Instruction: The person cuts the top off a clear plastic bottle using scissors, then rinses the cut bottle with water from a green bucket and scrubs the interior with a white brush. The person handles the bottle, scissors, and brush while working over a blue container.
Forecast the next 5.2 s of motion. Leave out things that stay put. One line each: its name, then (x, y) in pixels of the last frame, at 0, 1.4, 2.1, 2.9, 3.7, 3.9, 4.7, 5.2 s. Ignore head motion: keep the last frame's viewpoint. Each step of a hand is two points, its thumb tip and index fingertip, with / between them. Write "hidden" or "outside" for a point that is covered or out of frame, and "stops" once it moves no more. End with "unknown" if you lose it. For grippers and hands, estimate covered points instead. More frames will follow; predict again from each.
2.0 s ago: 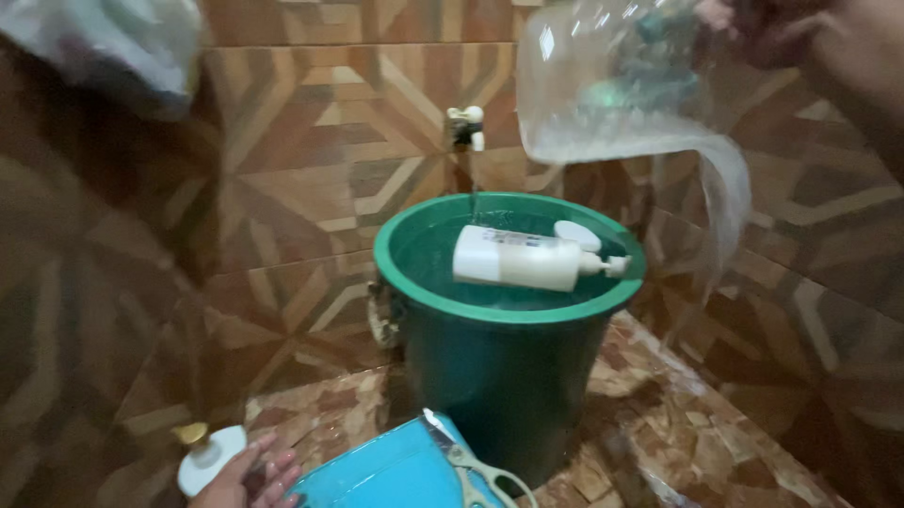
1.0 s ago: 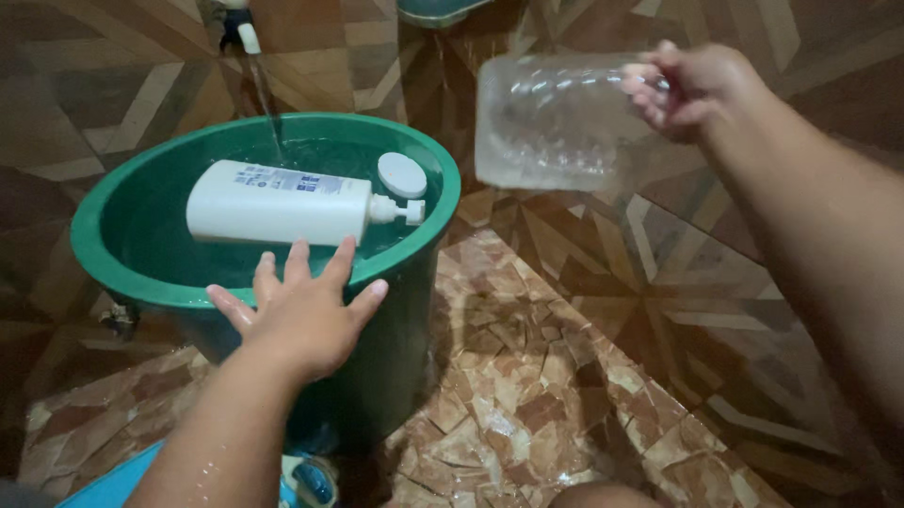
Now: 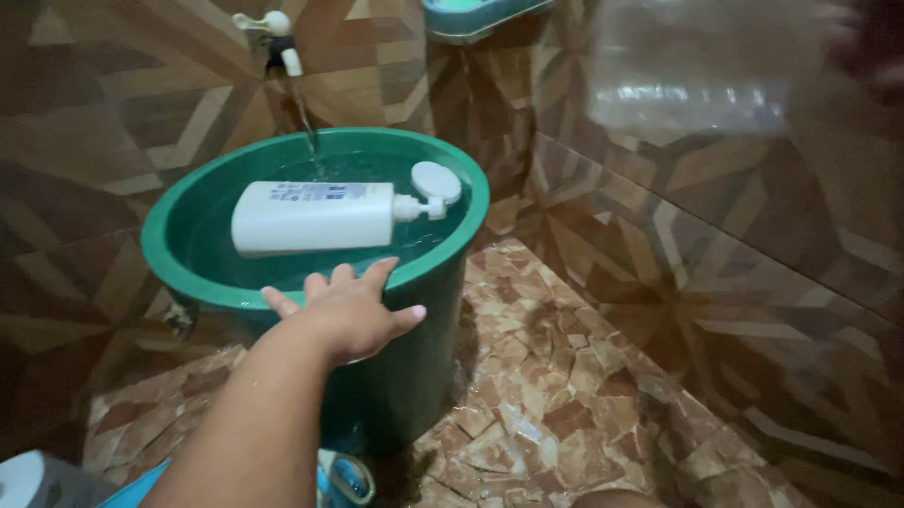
clear plastic bottle: (695, 68) (124, 486) (171, 462) (139, 471) (146, 476) (161, 480) outside (60, 414)
left hand: (421, 313)/(388, 258) (27, 483)/outside (227, 418)/(231, 419) (189, 467)/(198, 449) (86, 456)/(94, 444) (44, 451)/(35, 461) outside outside
right hand: (634, 21)/(619, 10) (324, 262)/(324, 276) (94, 327)/(95, 359) (155, 280)/(177, 301) (88, 310)/(85, 277) (220, 291)/(246, 268) (236, 300)/(266, 300) outside/(336, 484)

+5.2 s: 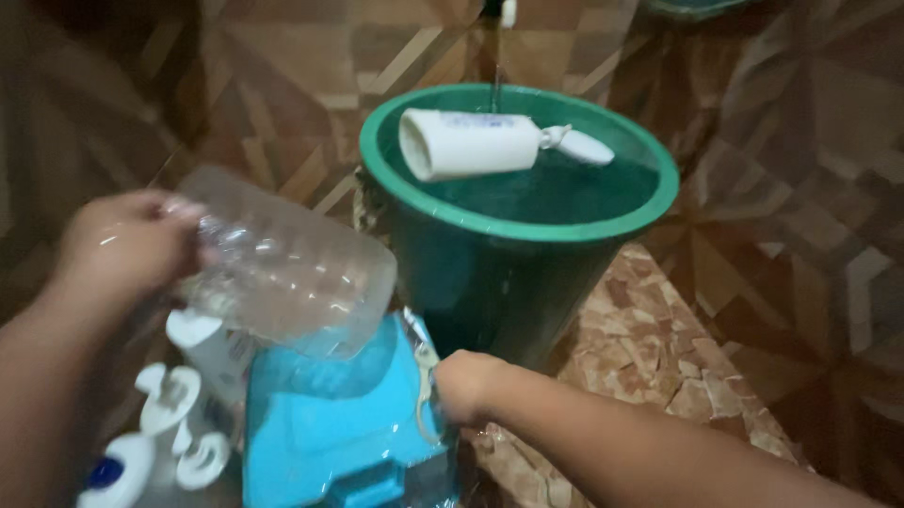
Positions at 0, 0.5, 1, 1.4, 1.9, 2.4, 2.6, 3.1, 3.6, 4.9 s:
clear plastic bottle: (287, 264) (321, 324) (314, 336) (324, 326) (346, 332) (343, 334) (334, 337) (335, 335) (321, 342) (314, 341)
cream-handled scissors: (427, 370) (432, 379) (461, 335) (516, 315) (502, 306) (487, 297) (481, 310) (462, 340) (456, 356) (449, 366)
left hand: (195, 222)/(205, 232) (338, 349)/(329, 310) (337, 344)/(341, 323) (306, 365)/(286, 348) (391, 368)/(387, 366) (396, 359)/(398, 361) (396, 361)/(387, 368) (394, 365)/(387, 366) (383, 355)/(370, 357) (323, 387)/(349, 385)
right hand: (454, 422)/(458, 405) (433, 401)/(455, 392) (433, 324)/(460, 372) (481, 311)/(514, 337) (430, 313)/(515, 326) (441, 323)/(510, 318) (461, 338)/(518, 320) (449, 359)/(522, 354) (455, 377)/(502, 387) (442, 404)/(484, 377)

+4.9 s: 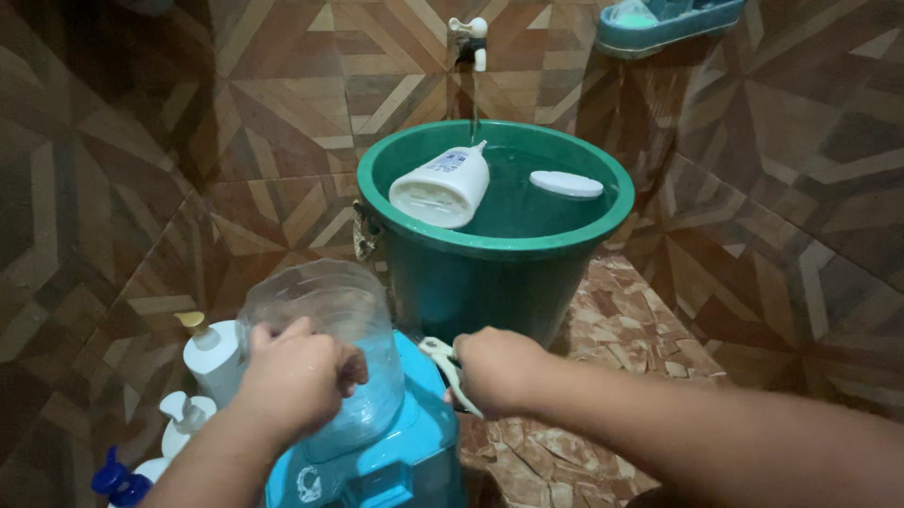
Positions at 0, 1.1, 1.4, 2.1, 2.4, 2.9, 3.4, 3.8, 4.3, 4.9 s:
clear plastic bottle: (325, 353) (328, 351) (324, 353) (332, 330) (332, 324) (347, 326) (370, 312) (368, 323) (356, 324) (351, 330)
cream-handled scissors: (442, 360) (427, 371) (428, 373) (443, 387) (445, 414) (421, 379) (426, 363) (426, 383) (435, 405) (432, 368)
left hand: (334, 393)/(356, 390) (417, 437)/(417, 385) (411, 414)/(389, 351) (372, 375)/(366, 368) (372, 368)/(372, 339) (388, 385)/(386, 340) (372, 381)/(382, 379) (360, 390)/(377, 369) (380, 380)/(389, 365) (399, 372)/(402, 369)
right hand: (439, 401)/(474, 377) (449, 420)/(467, 418) (424, 418)/(469, 421) (429, 425)/(474, 410) (426, 462)/(479, 435) (409, 414)/(454, 388) (421, 400)/(451, 376) (409, 432)/(463, 396) (410, 469)/(467, 454) (453, 412)/(460, 395)

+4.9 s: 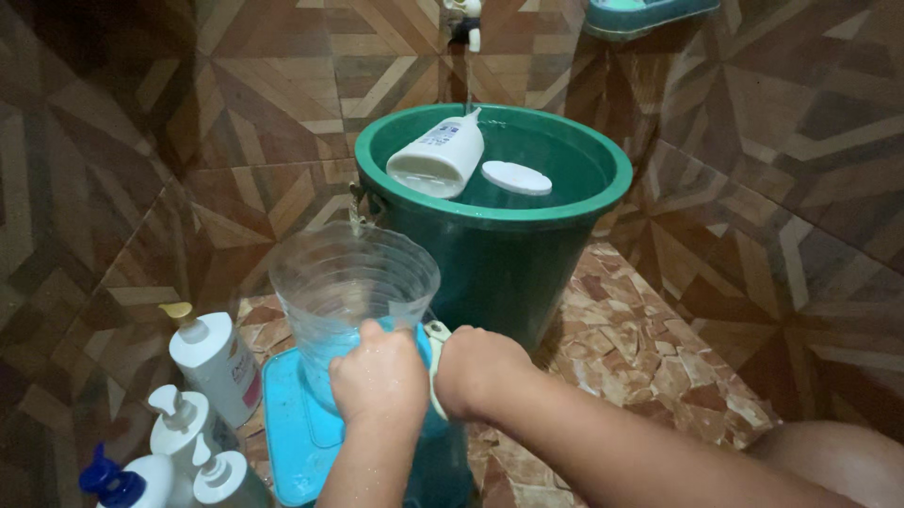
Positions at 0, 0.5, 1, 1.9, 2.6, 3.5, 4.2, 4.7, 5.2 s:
clear plastic bottle: (353, 310) (359, 313) (351, 312) (342, 322) (344, 325) (335, 329) (303, 336) (321, 332) (313, 333)
cream-handled scissors: (436, 346) (441, 334) (436, 334) (430, 348) (433, 341) (432, 341) (414, 359) (419, 346) (421, 342)
left hand: (403, 351)/(405, 350) (404, 362)/(404, 357) (369, 367)/(385, 363) (403, 379)/(401, 363) (378, 389)/(386, 384) (368, 400)/(358, 402) (368, 377)/(361, 356) (365, 386)/(374, 364) (352, 390)/(360, 372)
right hand: (460, 388)/(465, 372) (441, 383)/(469, 360) (429, 376)/(471, 355) (425, 400)/(462, 379) (427, 389)/(466, 352) (430, 382)/(460, 352) (407, 407)/(445, 376) (405, 390)/(452, 351) (413, 386)/(451, 343)

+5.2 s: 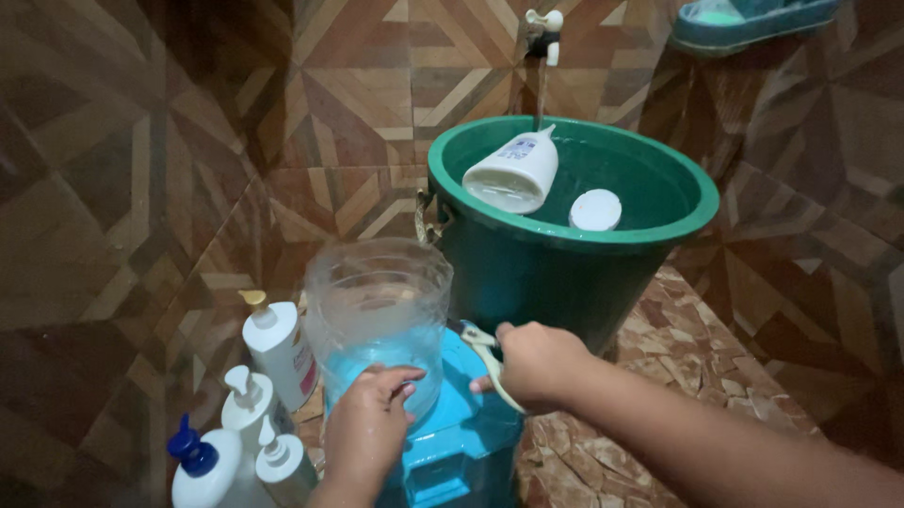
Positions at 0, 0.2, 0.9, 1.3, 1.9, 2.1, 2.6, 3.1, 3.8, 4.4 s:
cream-handled scissors: (482, 349) (475, 345) (464, 356) (469, 346) (475, 344) (472, 339) (470, 349) (465, 351) (473, 335) (472, 342)
left hand: (411, 387)/(420, 370) (414, 392)/(425, 376) (418, 368)/(401, 347) (430, 374)/(428, 378) (428, 383)/(423, 388) (429, 390)/(422, 390) (400, 378)/(384, 357) (420, 370)/(425, 365) (428, 379)/(431, 374) (403, 378)/(393, 372)
right hand: (472, 391)/(511, 352) (462, 387)/(499, 347) (459, 408)/(499, 383) (454, 397)/(506, 359) (462, 386)/(503, 351) (460, 380)/(498, 340) (466, 391)/(499, 375) (453, 399)/(496, 368) (461, 377)/(501, 339) (461, 380)/(496, 363)

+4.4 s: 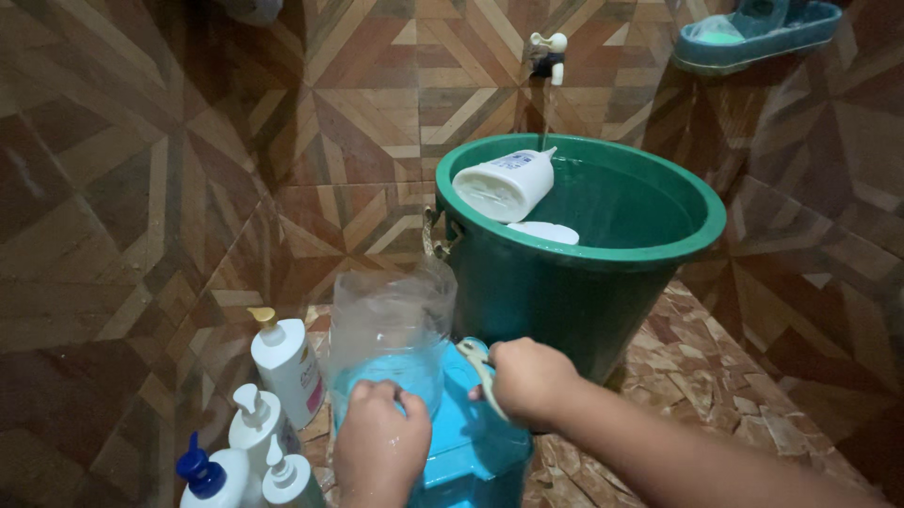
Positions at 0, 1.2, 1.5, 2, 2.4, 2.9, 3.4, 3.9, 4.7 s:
clear plastic bottle: (391, 350) (395, 358) (394, 355) (379, 349) (383, 359) (390, 362) (391, 358) (380, 360) (377, 391)
clear plastic bottle offcut: hidden hidden hidden hidden hidden hidden hidden (376, 300) (382, 325)
left hand: (407, 398)/(397, 392) (432, 397)/(435, 395) (436, 405)/(438, 400) (392, 395)/(375, 397) (416, 392)/(421, 384) (421, 396)/(424, 389) (417, 399)/(416, 398) (403, 382)/(376, 410) (412, 386)/(400, 296)
right hand: (465, 400)/(500, 382) (463, 405)/(508, 385) (464, 401)/(505, 366) (458, 417)/(504, 407) (457, 426)/(504, 407) (474, 412)/(506, 389) (471, 400)/(507, 378) (445, 354)/(475, 394) (458, 418)/(509, 405)

